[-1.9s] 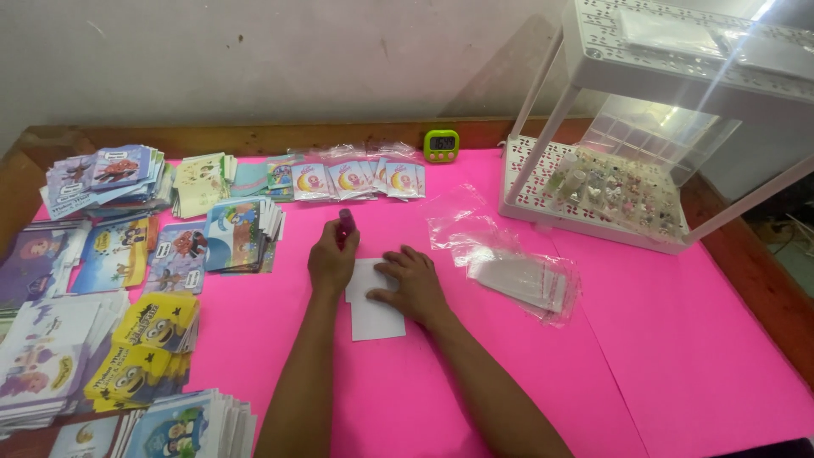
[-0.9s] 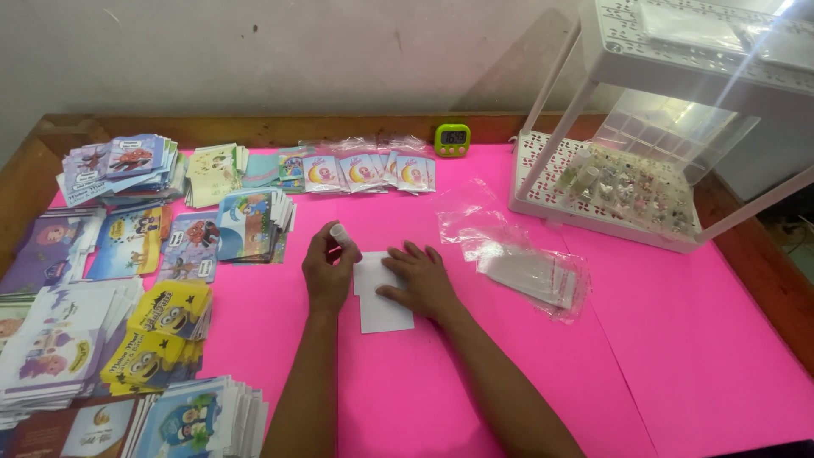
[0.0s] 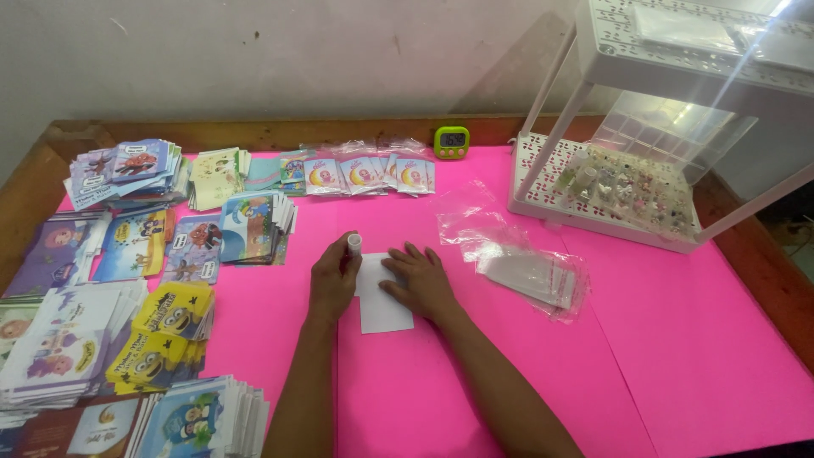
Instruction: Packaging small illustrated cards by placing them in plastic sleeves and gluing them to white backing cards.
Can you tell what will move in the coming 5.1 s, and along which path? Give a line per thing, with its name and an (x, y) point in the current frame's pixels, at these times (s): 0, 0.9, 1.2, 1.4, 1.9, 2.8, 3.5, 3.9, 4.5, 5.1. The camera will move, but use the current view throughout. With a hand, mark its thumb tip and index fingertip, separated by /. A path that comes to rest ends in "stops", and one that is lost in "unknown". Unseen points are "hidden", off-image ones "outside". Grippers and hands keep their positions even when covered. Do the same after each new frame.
purple glue stick: (354, 247) (355, 262) (355, 268) (355, 269) (341, 257) (361, 245) (381, 237) (388, 236) (373, 256) (308, 235)
left hand: (358, 256)/(352, 233) (359, 272)/(356, 249) (360, 279)/(357, 254) (359, 279)/(357, 256) (350, 263)/(340, 244) (364, 257)/(358, 238) (384, 252)/(381, 232) (394, 248)/(388, 230) (363, 263)/(366, 249) (319, 244)/(298, 223)
right hand: (384, 284)/(383, 263) (383, 283)/(383, 264) (382, 283)/(383, 263) (383, 283)/(383, 263) (379, 294)/(376, 273) (379, 292)/(381, 279) (376, 290)/(383, 281) (376, 289)/(383, 282) (378, 290)/(383, 279) (379, 289)/(378, 250)

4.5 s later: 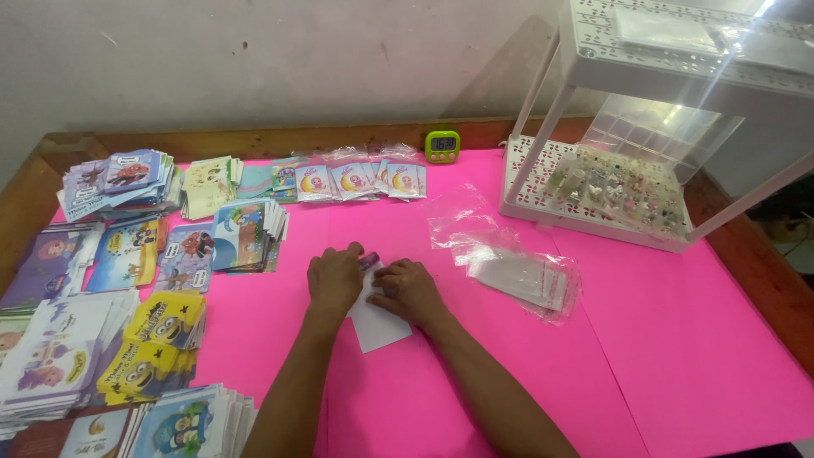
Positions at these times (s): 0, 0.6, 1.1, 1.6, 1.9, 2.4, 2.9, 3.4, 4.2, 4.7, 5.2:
purple glue stick: (364, 262) (297, 243) stops
left hand: (354, 270)/(357, 256) (309, 252)/(287, 231) (327, 263)/(322, 270) (330, 281)/(336, 278) (332, 283)/(337, 279) (336, 282)/(343, 279) (337, 281)/(344, 264) (348, 287)/(350, 267) (350, 301)/(352, 267) (352, 306)/(346, 256) (352, 307)/(344, 256)
right hand: (369, 296)/(374, 285) (370, 295)/(368, 256) (369, 294)/(369, 258) (372, 292)/(372, 263) (370, 293)/(372, 261) (371, 292)/(373, 265) (371, 292)/(375, 264) (370, 291)/(375, 263) (370, 291)/(375, 264) (370, 292)/(373, 256) (372, 292)/(373, 252)

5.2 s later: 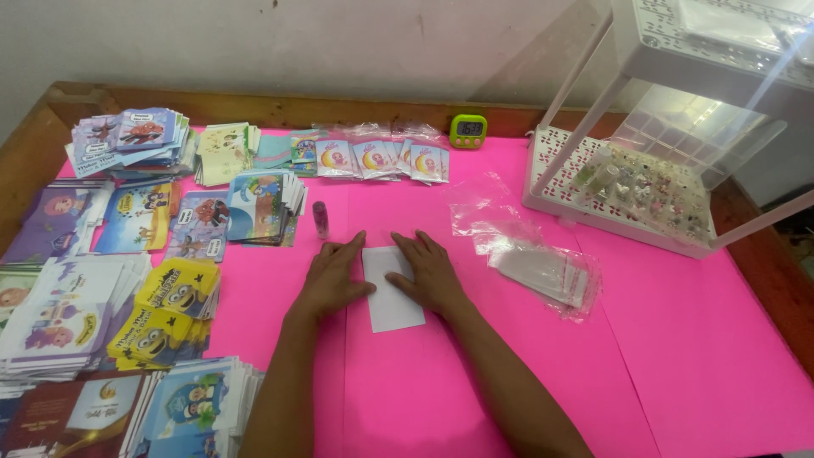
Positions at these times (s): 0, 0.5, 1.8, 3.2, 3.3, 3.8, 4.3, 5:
illustrated card with white back: (392, 289) (392, 292) (392, 293) (394, 290) (394, 289) (390, 274) (392, 267) (393, 266)
left hand: (369, 289)/(363, 237) (370, 288)/(373, 256) (361, 288)/(368, 261) (373, 313)/(374, 304) (373, 313)/(373, 305) (362, 288)/(360, 287) (360, 266)/(358, 269) (391, 275)/(376, 242)
right hand: (390, 275)/(392, 235) (391, 276)/(391, 252) (387, 303)/(398, 257) (393, 289)/(398, 255) (393, 287)/(398, 254) (407, 267)/(399, 255) (426, 261)/(404, 242) (404, 265)/(407, 247)

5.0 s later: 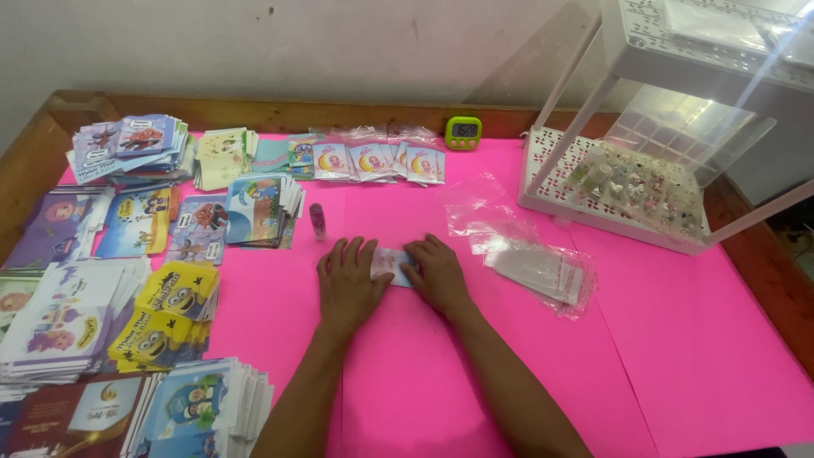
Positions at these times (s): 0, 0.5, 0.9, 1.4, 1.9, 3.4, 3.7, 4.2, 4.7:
clear plastic sleeve: (481, 220) (481, 220) (481, 220) (481, 220) (481, 220) (460, 222) (453, 226) (460, 216) (446, 233)
left hand: (388, 276)/(373, 243) (391, 274)/(383, 253) (386, 270)/(377, 248) (379, 269)/(373, 247) (377, 264)/(367, 254) (387, 277)/(393, 271) stops
right hand: (401, 266)/(404, 248) (399, 271)/(396, 257) (398, 273)/(399, 256) (392, 279)/(403, 249) (403, 268)/(411, 258) (445, 256)/(441, 241) (436, 251)/(434, 247) (425, 251)/(435, 227) (427, 250)/(428, 252)

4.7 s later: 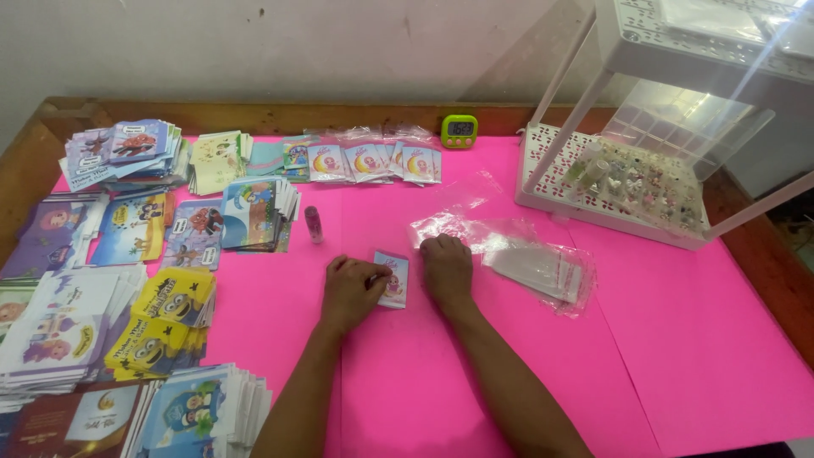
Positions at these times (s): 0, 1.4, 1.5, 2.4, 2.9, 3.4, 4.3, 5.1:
illustrated card with white back: (389, 280) (393, 268) (395, 271) (376, 240) (370, 236) (369, 232) (358, 233) (375, 239)
clear plastic sleeve: (444, 232) (415, 236) (410, 238) (401, 300) (387, 299) (401, 311) (396, 298) (400, 296)
left hand: (384, 277)/(389, 272) (379, 259)/(391, 260) (383, 264)/(390, 266) (384, 267)/(374, 234) (371, 264)/(363, 236) (382, 268)/(363, 234) (369, 264)/(354, 230) (377, 265)/(369, 235)
right hand: (425, 249)/(426, 251) (430, 235)/(434, 216) (428, 241)/(435, 217) (396, 269)/(395, 262) (395, 263)/(392, 255) (395, 268)/(395, 264) (396, 268)/(393, 255) (423, 243)/(403, 251)

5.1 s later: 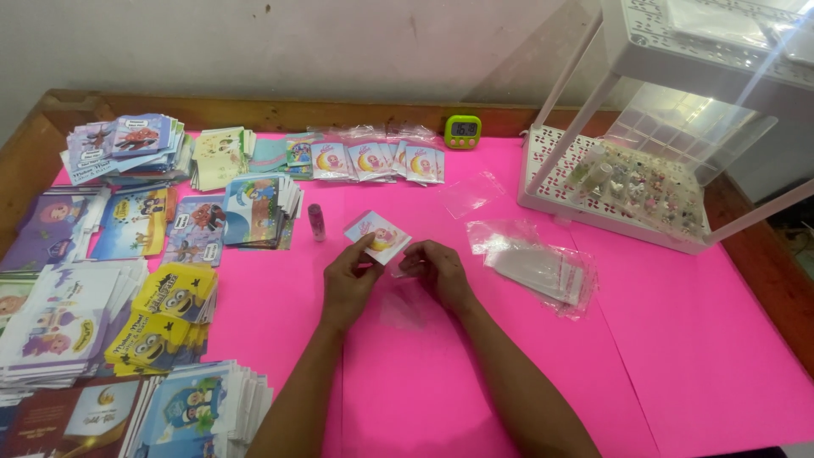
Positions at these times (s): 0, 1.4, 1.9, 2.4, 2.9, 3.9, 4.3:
illustrated card with white back: (378, 238) (371, 236) (361, 224) (372, 237) (378, 246) (371, 265) (371, 272)
left hand: (379, 265)/(372, 234) (379, 263)/(372, 238) (380, 258)/(372, 234) (380, 260)/(371, 240) (376, 263)/(349, 226) (369, 256)/(360, 236) (365, 255)/(357, 237)
right hand: (426, 242)/(405, 250) (392, 266)/(396, 248) (396, 264)/(397, 257) (391, 263)/(397, 250) (398, 254)/(398, 245) (393, 265)/(393, 254) (391, 273)/(392, 262)

